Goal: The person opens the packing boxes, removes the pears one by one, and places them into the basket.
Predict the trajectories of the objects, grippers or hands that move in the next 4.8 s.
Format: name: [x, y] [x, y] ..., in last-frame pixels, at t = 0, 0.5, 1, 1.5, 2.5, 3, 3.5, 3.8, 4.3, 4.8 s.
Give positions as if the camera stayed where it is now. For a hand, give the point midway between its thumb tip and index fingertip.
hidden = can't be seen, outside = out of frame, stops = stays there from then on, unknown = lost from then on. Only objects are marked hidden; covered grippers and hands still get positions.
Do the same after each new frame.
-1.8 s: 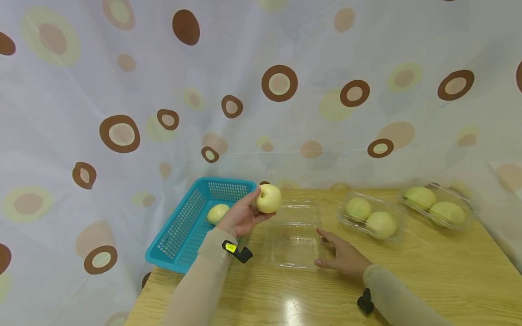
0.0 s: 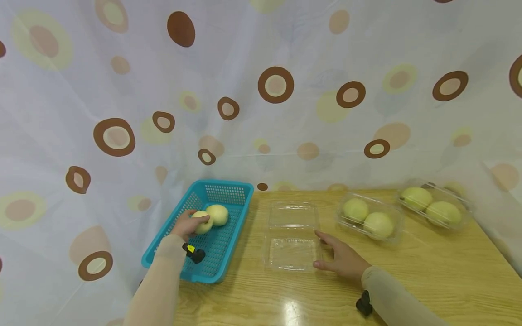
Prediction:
clear plastic clamshell box: [292, 236] [292, 236] [292, 236] [292, 236] [292, 232] [290, 231] [286, 227] [283, 222] [274, 221] [271, 220]
left hand: [211, 212] [213, 217] [209, 217] [212, 204] [284, 237] [279, 240] [272, 232] [267, 227] [260, 229] [258, 231]

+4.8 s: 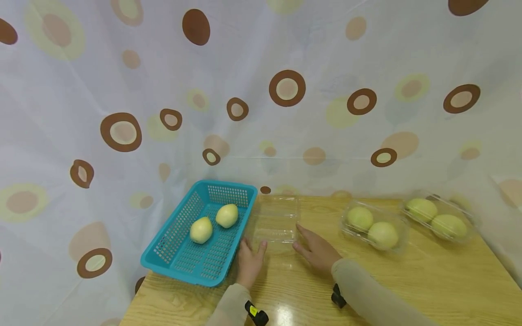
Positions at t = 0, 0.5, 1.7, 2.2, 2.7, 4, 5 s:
clear plastic clamshell box: [374, 227] [374, 227] [374, 227] [374, 227] [373, 226] [352, 230] [341, 239]
pale yellow pear: [383, 235] [383, 235] [383, 235] [383, 235] [382, 234] [362, 237] [350, 246]
yellow-green pear: [360, 219] [360, 219] [360, 219] [360, 219] [362, 218] [338, 224] [326, 233]
left hand: [261, 235] [261, 247] [332, 243] [353, 230] [367, 233] [345, 241] [334, 252]
right hand: [300, 231] [312, 235] [404, 225] [408, 225] unknown

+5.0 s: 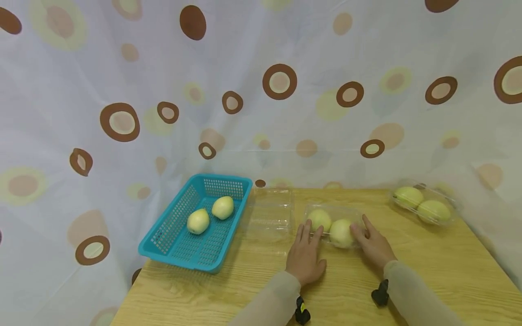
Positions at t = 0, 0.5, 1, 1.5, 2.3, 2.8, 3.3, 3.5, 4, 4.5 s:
left hand: [326, 239] [324, 242] [324, 240] [314, 242] [340, 253] [342, 250] stops
right hand: [360, 218] [358, 224] [359, 224] [364, 224] [360, 238] [360, 247] stops

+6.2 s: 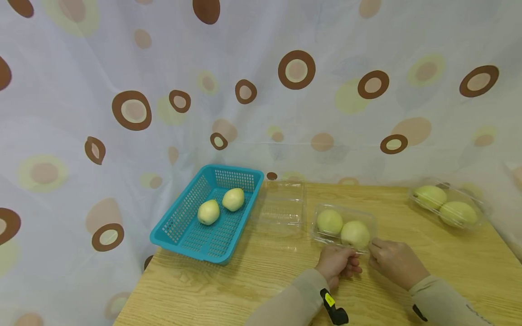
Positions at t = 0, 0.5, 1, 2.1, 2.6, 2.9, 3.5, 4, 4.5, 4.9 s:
clear plastic clamshell box: [344, 227] [344, 227] [344, 227] [342, 228] [342, 227] [343, 227] [346, 226] [344, 220] [344, 216] [344, 213]
right hand: [377, 251] [376, 250] [374, 250] [375, 239] [374, 238] [374, 236] [379, 224] [379, 199] [375, 195] [374, 196]

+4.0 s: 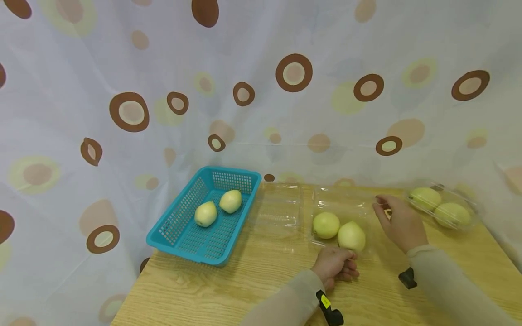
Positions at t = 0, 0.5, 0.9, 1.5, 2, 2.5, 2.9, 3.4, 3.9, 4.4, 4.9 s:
left hand: [358, 252] [358, 251] [358, 252] [358, 252] [358, 251] [353, 251] [352, 246] [364, 232] [367, 233] stops
right hand: [375, 201] [371, 197] [369, 199] [366, 206] [368, 210] [370, 223] [369, 232] stops

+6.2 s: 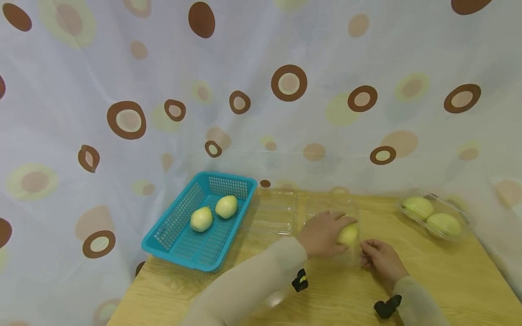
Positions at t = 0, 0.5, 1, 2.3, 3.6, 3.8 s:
pale yellow pear: [346, 234] [332, 233] [302, 225] [221, 197] [222, 223] [222, 224]
left hand: [355, 231] [342, 231] [313, 221] [234, 192] [237, 213] [238, 214]

